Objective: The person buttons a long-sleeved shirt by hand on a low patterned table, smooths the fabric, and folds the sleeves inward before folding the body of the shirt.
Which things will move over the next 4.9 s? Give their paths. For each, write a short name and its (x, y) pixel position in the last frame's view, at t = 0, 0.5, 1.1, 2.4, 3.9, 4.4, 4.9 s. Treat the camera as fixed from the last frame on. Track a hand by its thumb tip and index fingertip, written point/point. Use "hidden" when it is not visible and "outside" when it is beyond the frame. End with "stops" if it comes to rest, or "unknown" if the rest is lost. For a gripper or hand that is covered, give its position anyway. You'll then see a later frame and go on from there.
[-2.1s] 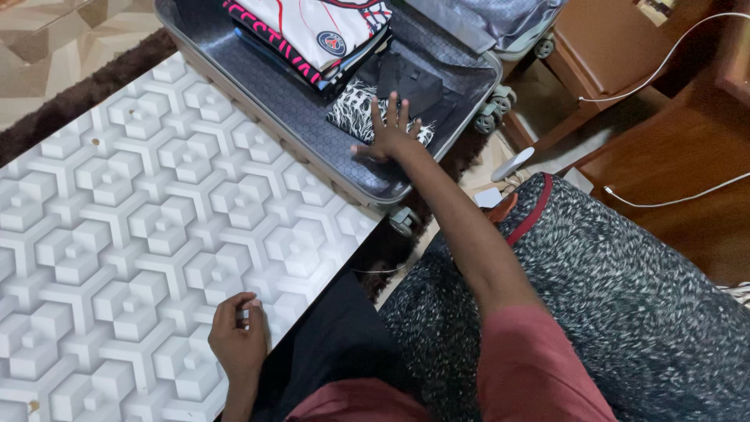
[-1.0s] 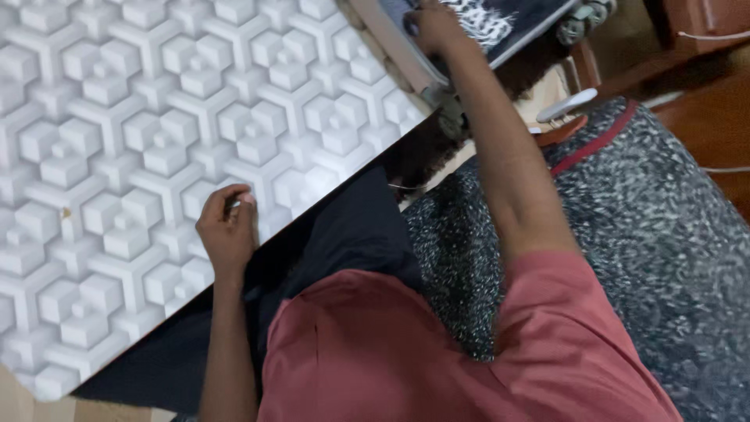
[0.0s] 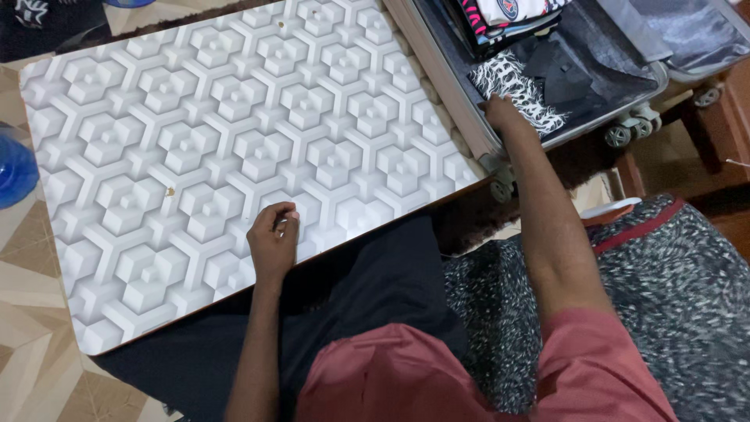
light blue long-sleeved shirt: hidden hidden outside outside outside (45, 150) (200, 77)
left hand: (294, 214)/(292, 206) (261, 239)/(256, 228) outside (133, 397)/(136, 396) (287, 275)/(282, 257) (100, 240)/(78, 231) (113, 125)/(107, 123)
right hand: (477, 114)/(473, 104) (331, 88)/(331, 85) (123, 394)/(121, 394) (99, 387)/(94, 373) (85, 248)/(65, 269) (155, 39)/(124, 45) (335, 58)/(326, 55)

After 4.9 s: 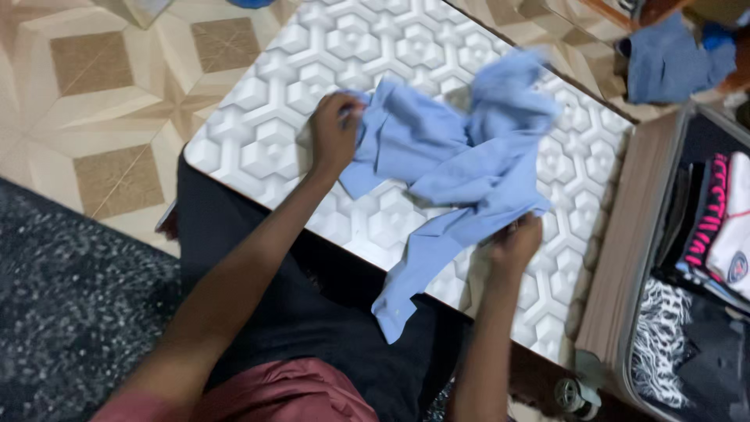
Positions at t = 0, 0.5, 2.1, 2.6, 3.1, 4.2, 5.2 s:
light blue long-sleeved shirt: (463, 158) (463, 158) (507, 124) (456, 123) (441, 126) (483, 171) (511, 198)
left hand: (359, 108)/(359, 104) (392, 173)/(389, 165) unknown
right hand: (529, 205)/(523, 195) (491, 207)/(509, 203) (697, 249)/(708, 227) (472, 209)/(487, 197) (414, 180)/(419, 176) (458, 150)/(463, 150) (501, 177)/(517, 151)

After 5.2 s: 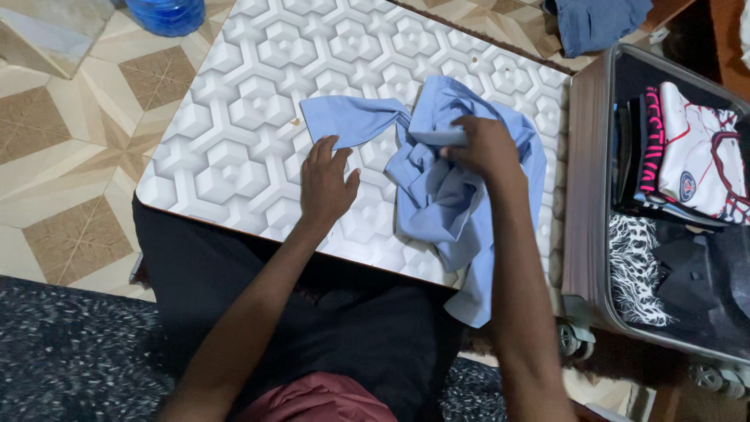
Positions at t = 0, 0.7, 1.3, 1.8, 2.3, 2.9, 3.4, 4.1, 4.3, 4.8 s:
light blue long-sleeved shirt: (463, 170) (458, 193) (462, 195) (478, 201) (471, 187) (491, 204) (465, 195) (439, 187) (451, 186) (436, 169)
left hand: (357, 173)/(349, 152) (363, 176)/(354, 159) (425, 221)/(449, 209) (439, 236)/(438, 207) (455, 197)/(458, 186) (420, 225)/(414, 208) (253, 154)/(260, 139) (227, 108)/(216, 111) (236, 105)/(221, 107) (258, 123)/(253, 109)
right hand: (453, 151)/(462, 123) (512, 220)/(519, 213) (500, 204)/(523, 167) (561, 194)/(544, 178) (488, 211)/(511, 187) (587, 199)/(592, 192) (591, 188)/(592, 173) (547, 159)/(544, 149) (542, 148)/(548, 143) (425, 126)/(430, 109)

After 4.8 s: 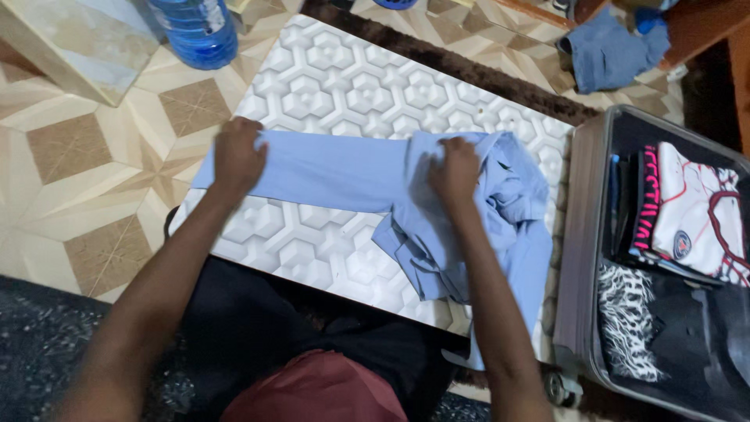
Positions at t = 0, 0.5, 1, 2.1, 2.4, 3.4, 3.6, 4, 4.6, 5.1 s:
light blue long-sleeved shirt: (445, 205) (440, 214) (430, 207) (404, 188) (403, 195) (384, 215) (382, 216) (389, 221) (372, 196) (377, 193)
left hand: (268, 148)/(264, 135) (305, 164)/(301, 150) (385, 248)/(371, 227) (337, 268)/(341, 243) (323, 235)/(332, 223) (204, 223)/(214, 214) (224, 237)/(233, 228) (245, 266)/(250, 260) (192, 256)/(194, 250) (280, 249)/(266, 236)
right hand: (437, 159)/(443, 142) (424, 187)/(433, 173) (452, 157)/(462, 158) (441, 242)/(455, 238) (387, 265)/(383, 254) (389, 294)/(392, 315) (412, 276)/(411, 287) (439, 144)/(444, 129) (412, 89)/(423, 73) (374, 237)/(379, 258)

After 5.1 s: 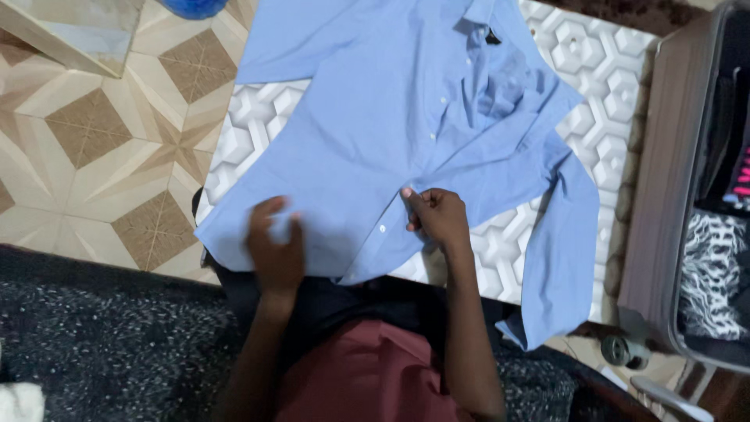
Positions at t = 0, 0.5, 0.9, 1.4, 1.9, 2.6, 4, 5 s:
light blue long-sleeved shirt: (404, 135) (415, 143) (412, 145) (420, 145) (418, 146) (411, 139) (406, 151) (396, 147)
left hand: (303, 211)/(287, 199) (405, 222)/(409, 204) (410, 202)/(405, 189) (417, 186)/(419, 175) (414, 185)/(415, 178) (409, 179)/(410, 176) (401, 170)/(398, 168) (388, 154)/(387, 154)
right hand: (404, 186)/(413, 207) (417, 180)/(416, 190) (419, 184)/(417, 186) (426, 179)/(423, 179) (422, 180)/(419, 182) (421, 174)/(419, 182) (415, 195)/(414, 199) (387, 215)/(392, 210)

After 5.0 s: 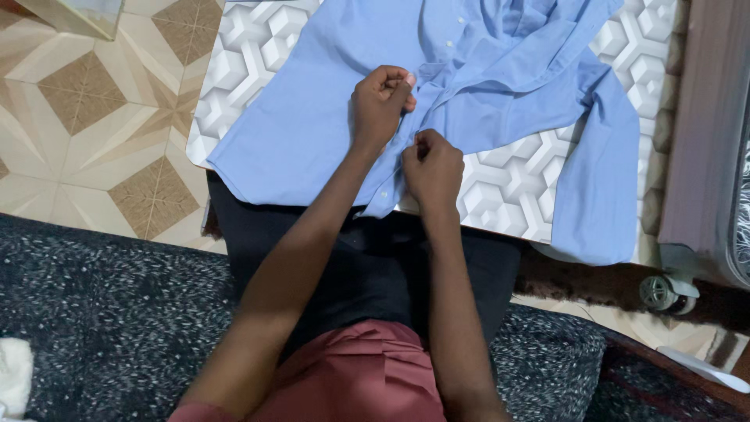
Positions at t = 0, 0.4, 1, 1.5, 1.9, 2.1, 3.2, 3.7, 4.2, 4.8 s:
light blue long-sleeved shirt: (422, 70) (425, 76) (423, 83) (417, 88) (417, 91) (418, 93) (412, 97) stops
left hand: (413, 79)/(412, 80) (413, 125)/(408, 119) (412, 127)/(410, 124) (411, 127)/(409, 125) (408, 128)/(407, 128) (408, 129)/(408, 129) (391, 114)/(395, 112) (389, 113)/(393, 109) (398, 116)/(399, 112) (395, 153)/(391, 145)
right hand: (411, 146)/(416, 142) (419, 131)/(421, 132) (418, 129)/(418, 131) (423, 129)/(421, 134) (421, 132)/(420, 138) (420, 132)/(418, 143) (376, 172)/(401, 180) (376, 180)/(395, 179) (394, 175)/(397, 172) (406, 149)/(407, 152)

